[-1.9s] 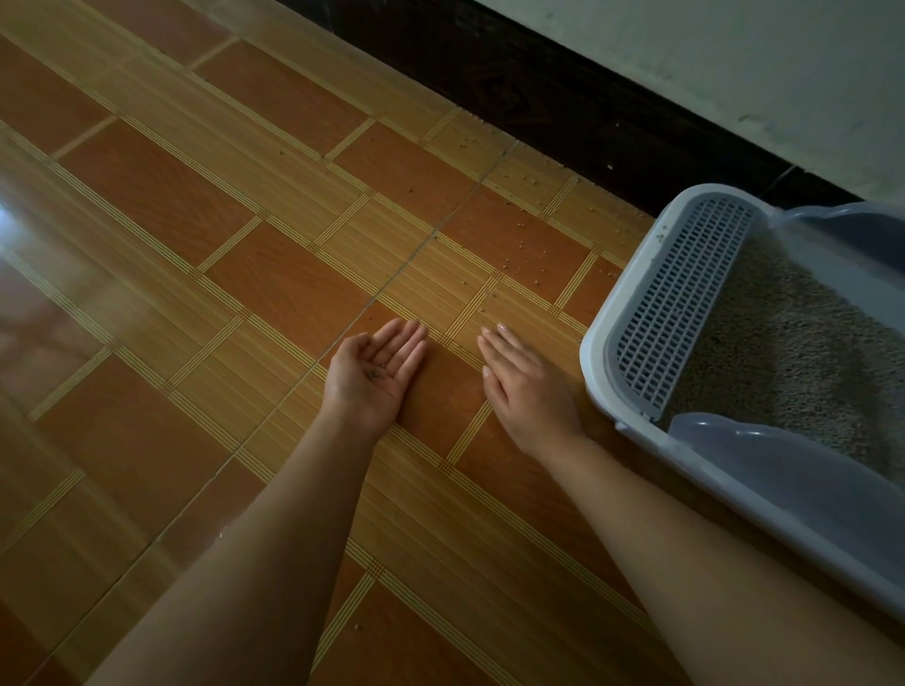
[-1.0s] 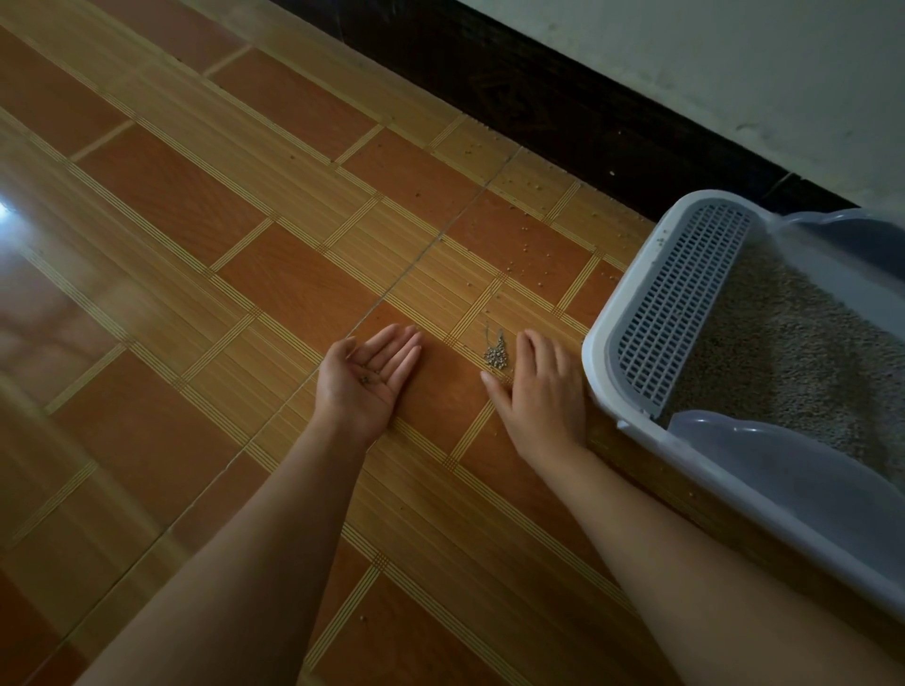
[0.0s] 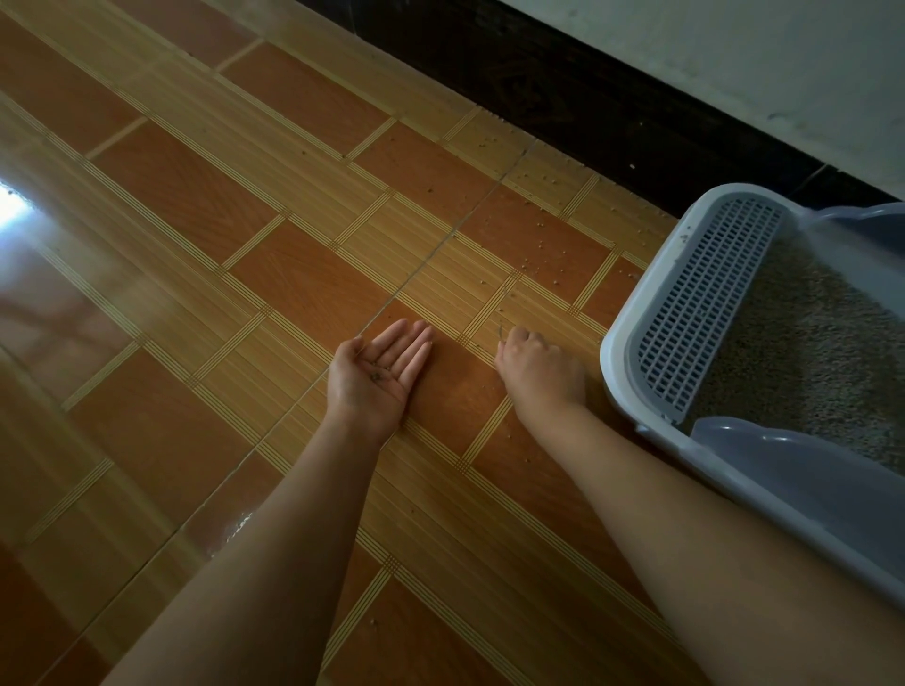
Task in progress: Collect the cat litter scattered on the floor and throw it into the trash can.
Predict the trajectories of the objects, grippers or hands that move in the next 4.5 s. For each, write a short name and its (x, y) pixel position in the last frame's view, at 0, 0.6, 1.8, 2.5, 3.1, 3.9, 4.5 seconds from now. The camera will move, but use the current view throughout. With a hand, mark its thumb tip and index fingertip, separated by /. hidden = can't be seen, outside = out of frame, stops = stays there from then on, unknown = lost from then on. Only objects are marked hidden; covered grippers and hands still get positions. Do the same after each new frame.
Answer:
small handful of grey cat litter: (379, 373) (372, 375) (373, 376) (398, 374) (389, 381) (391, 373) (384, 380)
small pile of grey cat litter: (509, 352) (510, 356) (511, 355) (512, 352) (513, 349) (513, 347) (521, 370)
left hand: (371, 338)/(416, 324) (366, 338)/(415, 323) (365, 337)/(415, 324) (385, 333)/(432, 326) (382, 339)/(415, 330) (389, 344)/(427, 337) (382, 350)/(419, 341)
right hand: (506, 337)/(521, 338) (526, 338)/(534, 353) (539, 319)/(522, 328) (448, 314)/(431, 338) (413, 314)/(400, 319) (505, 387)/(493, 350) (480, 395)/(517, 333)

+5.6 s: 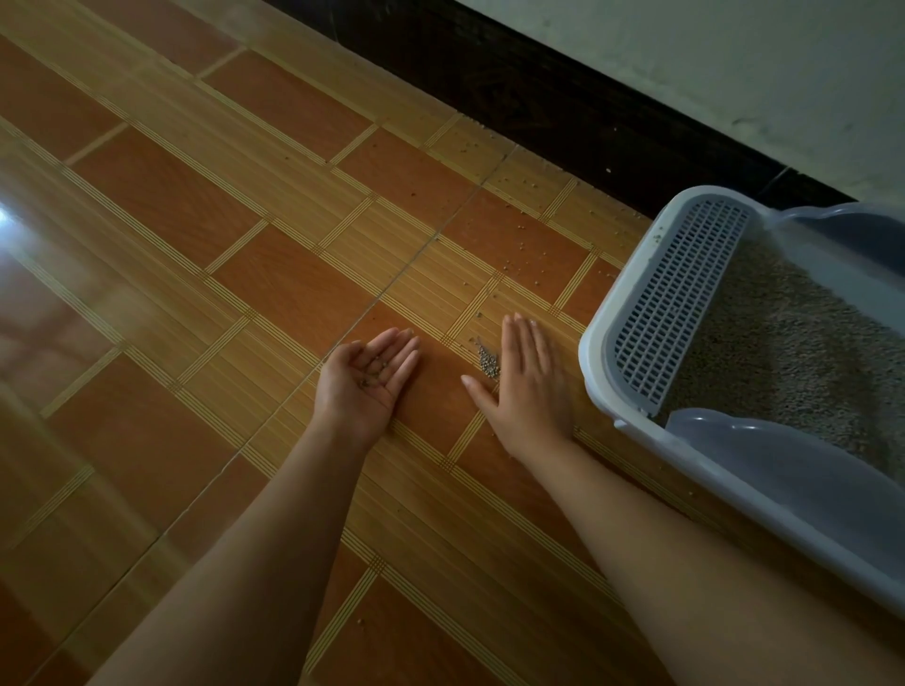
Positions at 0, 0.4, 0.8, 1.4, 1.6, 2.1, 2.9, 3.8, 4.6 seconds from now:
small handful of grey cat litter: (371, 375) (373, 368) (376, 351) (379, 353) (372, 359) (368, 365) (375, 359) (367, 367) (355, 368)
small pile of grey cat litter: (488, 361) (492, 356) (478, 339) (483, 335) (491, 332) (503, 334) (490, 328) (494, 325) (480, 334)
left hand: (368, 344)/(406, 335) (373, 337)/(410, 329) (378, 317)/(416, 308) (382, 317)/(420, 309) (375, 322)/(417, 314) (372, 330)/(411, 322) (376, 325)/(415, 319) (368, 331)/(408, 321) (360, 329)/(400, 322)
right hand: (466, 370)/(511, 310) (481, 342)/(531, 294) (498, 308)/(544, 269) (490, 330)/(492, 298) (496, 343)/(502, 314) (491, 353)/(533, 306) (504, 317)/(531, 317) (516, 323)/(524, 320) (506, 312)/(518, 317)

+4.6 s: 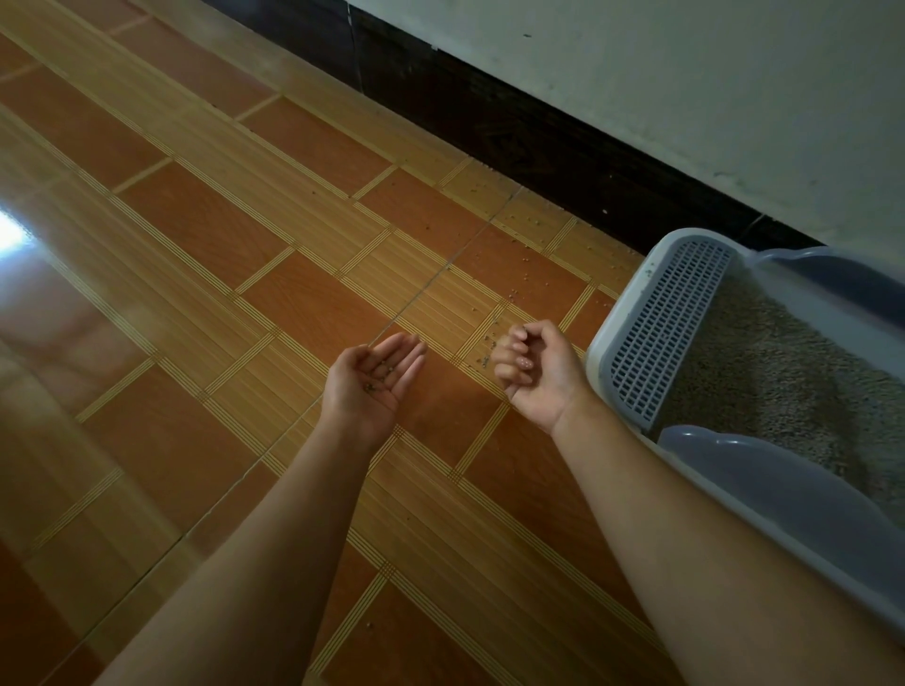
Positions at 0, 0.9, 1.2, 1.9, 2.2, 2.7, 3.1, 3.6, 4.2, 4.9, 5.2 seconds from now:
small pile of grey cat litter: (488, 354) (506, 352) (498, 348) (490, 345) (495, 346) (503, 349) (491, 363) (491, 363) (491, 363) (493, 365) (495, 358)
left hand: (378, 347)/(417, 341) (373, 354)/(399, 354) (377, 351)/(404, 349) (389, 343)/(415, 341) (385, 342)/(412, 342) (380, 350)/(405, 346) (371, 354)/(396, 350) (366, 351)/(377, 357) (363, 354)/(367, 375) (368, 356)/(374, 368) (369, 354)/(376, 364)
right hand: (512, 334)/(523, 339) (545, 366)/(545, 359) (530, 351)/(532, 355) (493, 341)/(517, 345) (477, 353)/(506, 351) (495, 365)/(497, 349) (506, 338)/(514, 348) (516, 325)/(525, 342) (534, 340)/(528, 358) (512, 323)/(530, 349) (474, 344)/(512, 346)

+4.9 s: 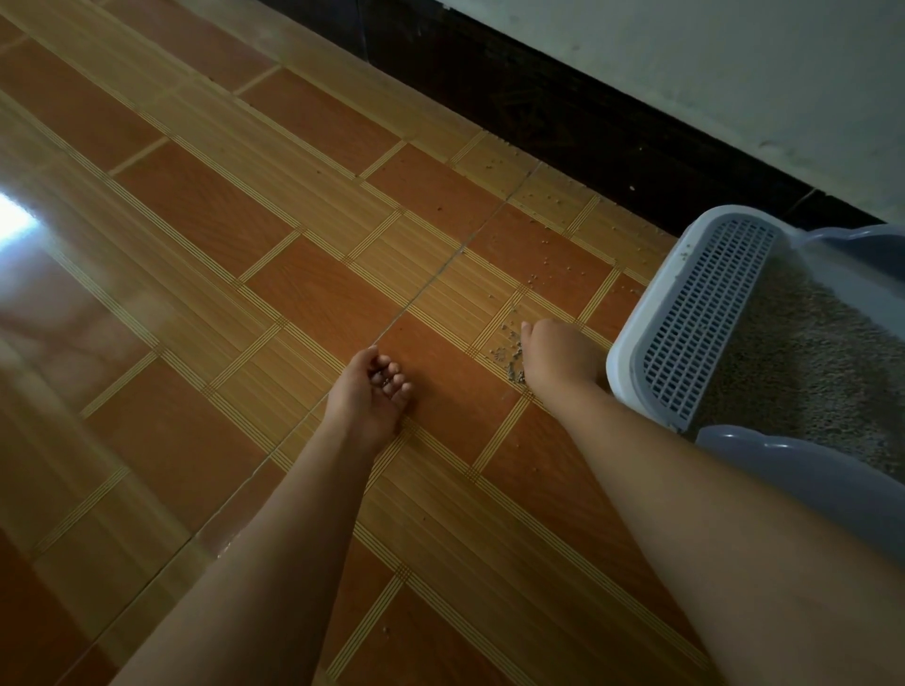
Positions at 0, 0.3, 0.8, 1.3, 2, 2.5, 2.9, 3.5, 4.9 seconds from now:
small pile of grey cat litter: (515, 359) (517, 352) (521, 339) (501, 369) (504, 364) (507, 372) (500, 365) (488, 365) (505, 375)
left hand: (379, 347)/(386, 361) (381, 345)/(388, 357) (382, 339)/(396, 346) (376, 347)/(395, 341) (381, 347)/(400, 341) (384, 348)/(405, 344) (382, 347)/(402, 342) stops
right hand: (531, 311)/(550, 338) (491, 334)/(531, 335) (480, 357)/(501, 352) (510, 336)/(522, 338) (511, 349)/(514, 309) (508, 386)/(528, 331) (479, 373)/(529, 326) (471, 372)/(511, 336) (515, 326)/(511, 367)

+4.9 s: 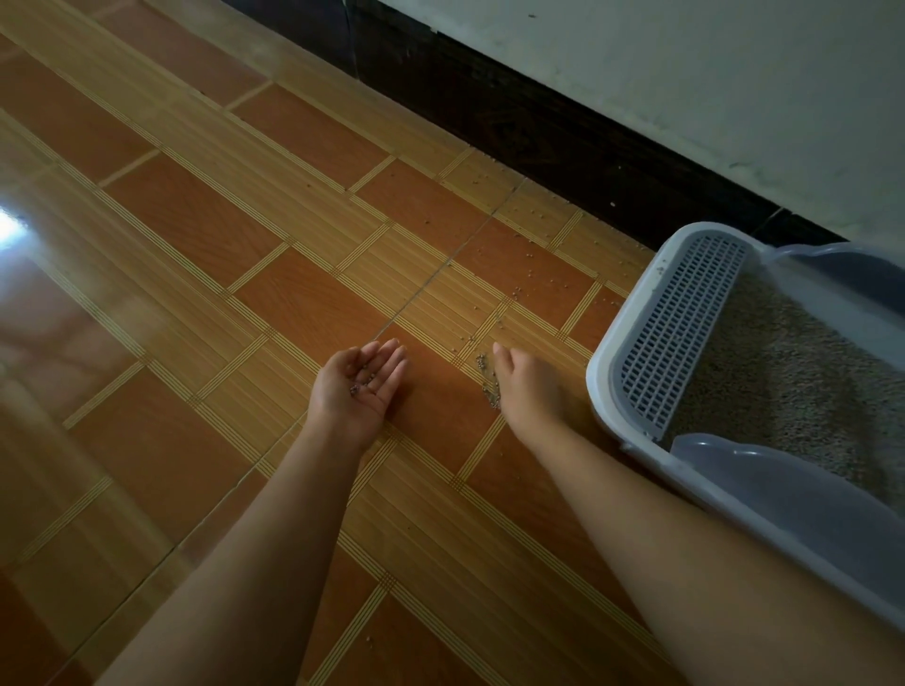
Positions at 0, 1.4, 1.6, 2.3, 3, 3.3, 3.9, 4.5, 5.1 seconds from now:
small handful of grey cat litter: (361, 385) (376, 362) (357, 367) (370, 374) (370, 372) (374, 371) (354, 366) (293, 304) hidden
small pile of grey cat litter: (489, 385) hidden (491, 384) (499, 395) (492, 374) (491, 373) (510, 370) stops
left hand: (365, 351)/(385, 347) (367, 335)/(385, 321) (353, 341)/(382, 323) (371, 346)/(403, 330) (372, 345)/(402, 331) (377, 343)/(407, 329) (356, 338)/(385, 322) (288, 263)/(323, 235) unknown
right hand: (499, 337)/(496, 377) (387, 294)/(397, 309) (485, 317)/(483, 311) (499, 404)/(519, 385) (500, 394)/(524, 396) (507, 405)/(518, 404) (510, 303)/(524, 322) (539, 162)/(548, 157) unknown

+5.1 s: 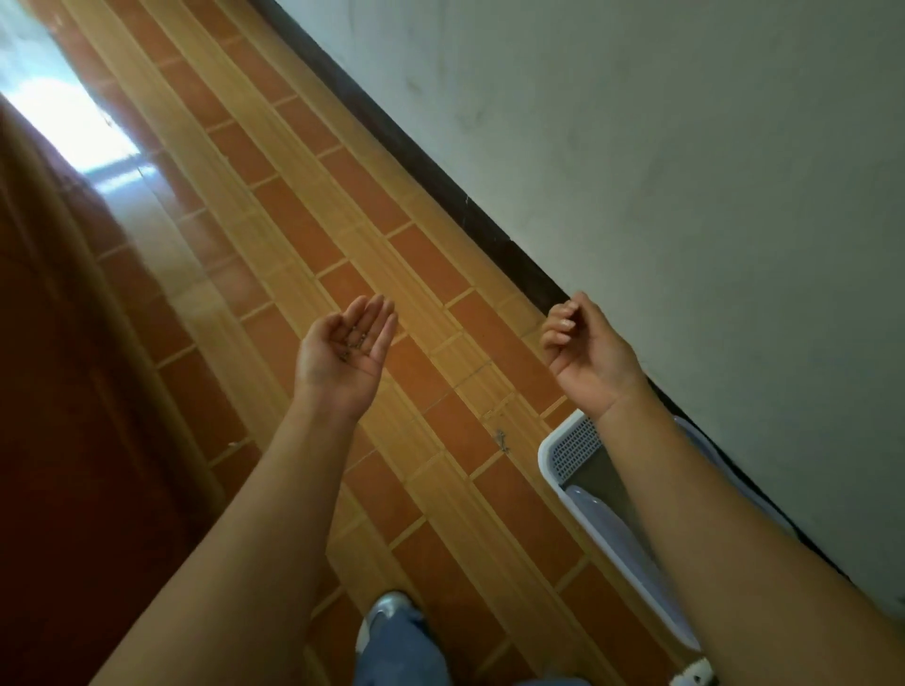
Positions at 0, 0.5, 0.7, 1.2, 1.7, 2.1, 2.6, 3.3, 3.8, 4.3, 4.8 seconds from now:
small handful of grey cat litter: (348, 351) outside hidden hidden hidden outside outside outside outside outside outside
left hand: (348, 317)/(372, 302) outside unknown
right hand: (573, 292)/(574, 308) outside unknown

